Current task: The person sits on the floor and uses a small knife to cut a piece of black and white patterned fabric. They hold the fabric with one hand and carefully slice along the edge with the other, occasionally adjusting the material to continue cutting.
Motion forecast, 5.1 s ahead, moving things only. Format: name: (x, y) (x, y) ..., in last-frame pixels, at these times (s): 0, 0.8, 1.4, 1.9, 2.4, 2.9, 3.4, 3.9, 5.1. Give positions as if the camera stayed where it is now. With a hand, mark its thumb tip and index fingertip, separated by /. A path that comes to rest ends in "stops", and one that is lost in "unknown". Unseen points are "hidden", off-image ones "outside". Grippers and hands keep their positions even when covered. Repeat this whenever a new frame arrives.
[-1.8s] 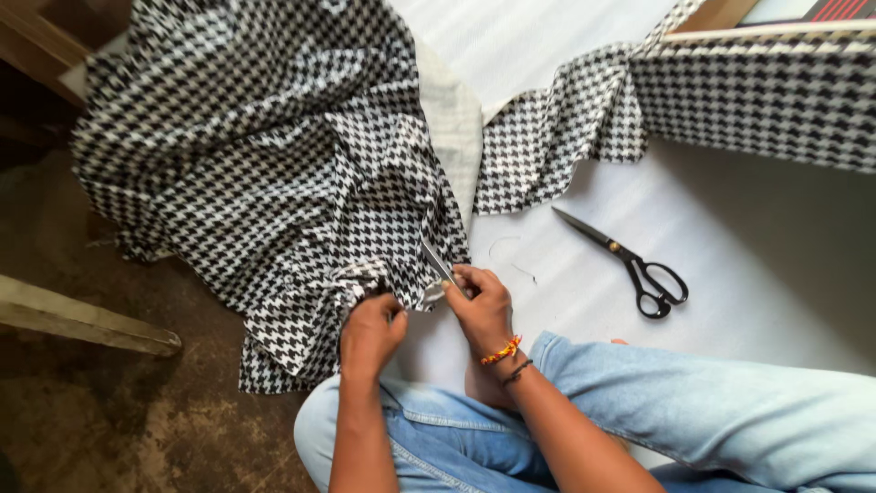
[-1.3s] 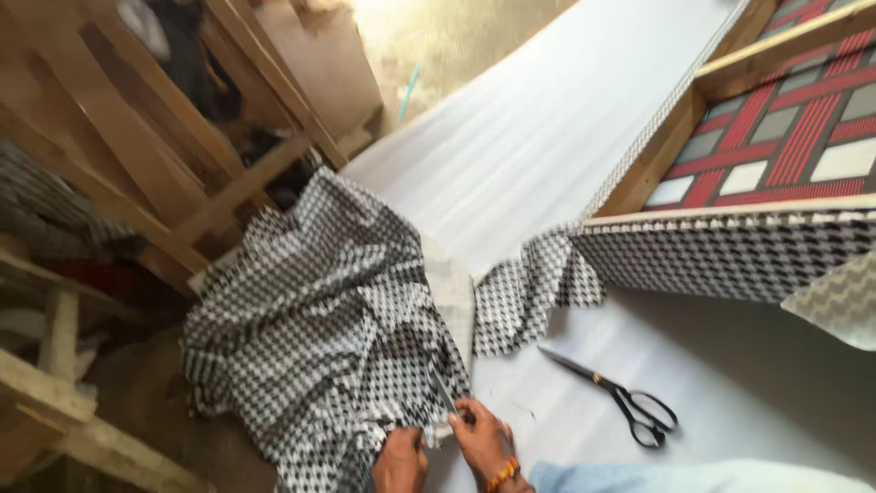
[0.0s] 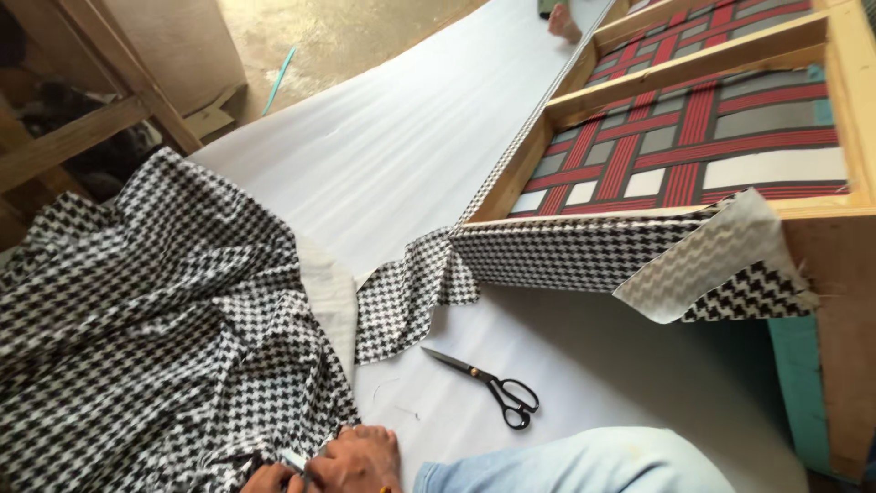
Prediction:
small metal knife: (296, 461) (319, 421) (315, 462) (321, 470) (315, 471) (318, 449) (307, 477) (339, 424) (311, 459)
large black and white houndstooth fabric: (164, 336) (151, 354) (157, 362) (159, 363) (163, 361) (156, 363) (157, 358) (151, 364) (156, 369)
left hand: (320, 449)/(313, 446) (300, 412)/(291, 420) (306, 473)/(302, 469) (308, 473)/(301, 471) (309, 477)/(301, 474) (296, 481)/(292, 480) (296, 489)/(289, 483) (310, 468)/(304, 466) (287, 477)/(280, 468)
right hand: (310, 482)/(317, 468) (316, 416)/(323, 397) (332, 478)/(327, 462) (334, 481)/(333, 467) (328, 485)/(329, 476) (329, 465)/(330, 453) outside/(318, 478) (344, 439)/(353, 426) (319, 482)/(326, 462)

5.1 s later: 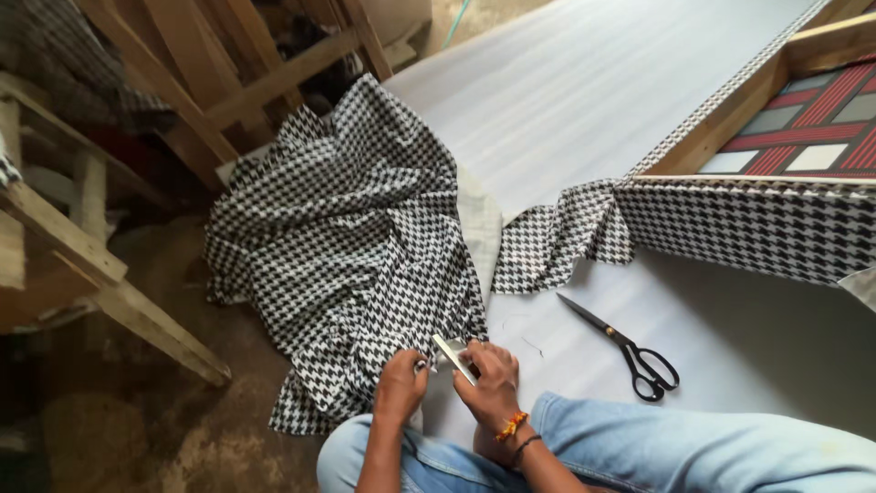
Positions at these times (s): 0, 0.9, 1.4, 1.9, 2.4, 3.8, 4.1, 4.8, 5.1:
small metal knife: (452, 356) (436, 364) (442, 348) (431, 362) (426, 359) (428, 367) (426, 368) (443, 333) (462, 340)
left hand: (429, 365)/(424, 356) (425, 371)/(423, 366) (409, 379)/(413, 371) stops
right hand: (455, 377)/(463, 363) (446, 381)/(448, 373) (446, 365)/(447, 352) (440, 380)/(441, 368) (438, 380)/(438, 372) (433, 386)/(439, 371) (434, 385)/(436, 371) (443, 356)/(445, 346) (437, 369)/(444, 379)

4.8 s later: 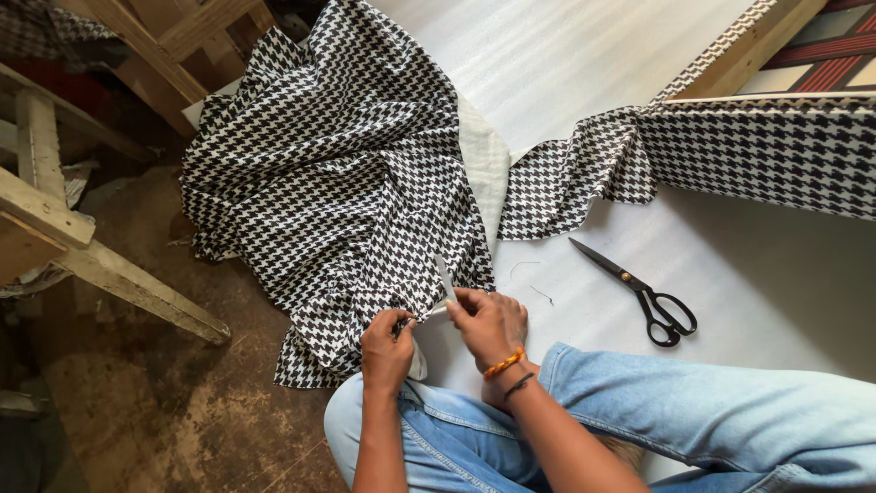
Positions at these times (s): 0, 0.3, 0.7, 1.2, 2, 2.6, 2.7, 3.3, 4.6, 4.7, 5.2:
small metal knife: (446, 281) (466, 288) (474, 271) (497, 248) (492, 247) (519, 261) (522, 257) (525, 250) (469, 298) stops
left hand: (409, 322)/(410, 317) (411, 326)/(416, 318) (448, 321)/(434, 315) (454, 298)/(454, 302) (445, 298)/(445, 286) (462, 304)/(459, 311) (461, 306)/(459, 311) (464, 305)/(461, 303) (456, 305)/(448, 301) stops
right hand: (447, 305)/(449, 294) (441, 319)/(448, 328) (455, 294)/(469, 293) (492, 260)/(492, 255) (466, 260)/(480, 268) (522, 269)/(524, 267) (522, 270)/(527, 268) (526, 266)/(527, 267) (476, 303)/(477, 294) (475, 306)/(474, 297) (470, 312)/(473, 306)

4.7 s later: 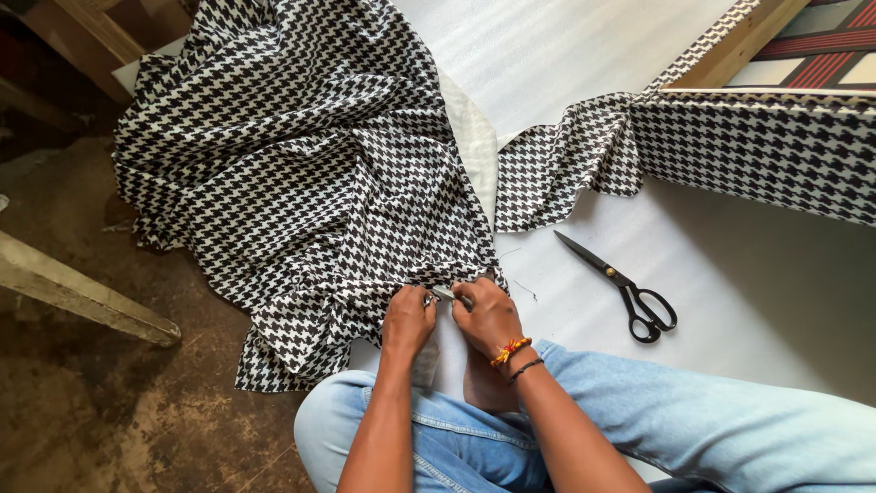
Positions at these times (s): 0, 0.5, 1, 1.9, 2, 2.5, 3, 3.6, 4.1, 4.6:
left hand: (435, 297)/(426, 293) (432, 297)/(427, 293) (428, 296)/(423, 293) (442, 306)/(425, 299) (443, 307)/(424, 301) (419, 301)/(422, 290) (417, 301)/(415, 290) (415, 306)/(418, 295) stops
right hand: (456, 301)/(455, 291) (450, 307)/(453, 300) (451, 305)/(453, 300) (458, 286)/(465, 282) (458, 287)/(465, 283) (451, 302)/(454, 293) (446, 305)/(450, 299) stops

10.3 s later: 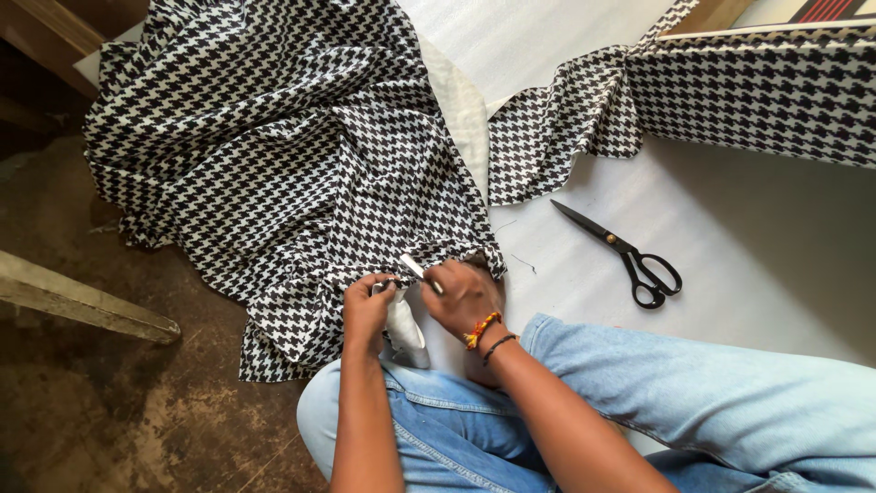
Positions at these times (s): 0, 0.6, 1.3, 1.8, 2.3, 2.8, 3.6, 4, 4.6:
left hand: (399, 278)/(402, 271) (420, 287)/(406, 271) (405, 281)/(400, 282) (406, 284)/(402, 286) (403, 283)/(401, 287) (397, 281)/(401, 286) (394, 283)/(398, 286) (397, 281)/(400, 284) (393, 286)/(391, 287)
right hand: (424, 283)/(429, 279) (435, 272)/(440, 263) (424, 300)/(426, 292) (419, 304)/(422, 298) (419, 300)/(424, 294) (415, 299)/(420, 292) (416, 293)/(423, 278) (413, 300)/(416, 286) (415, 295)/(419, 279)

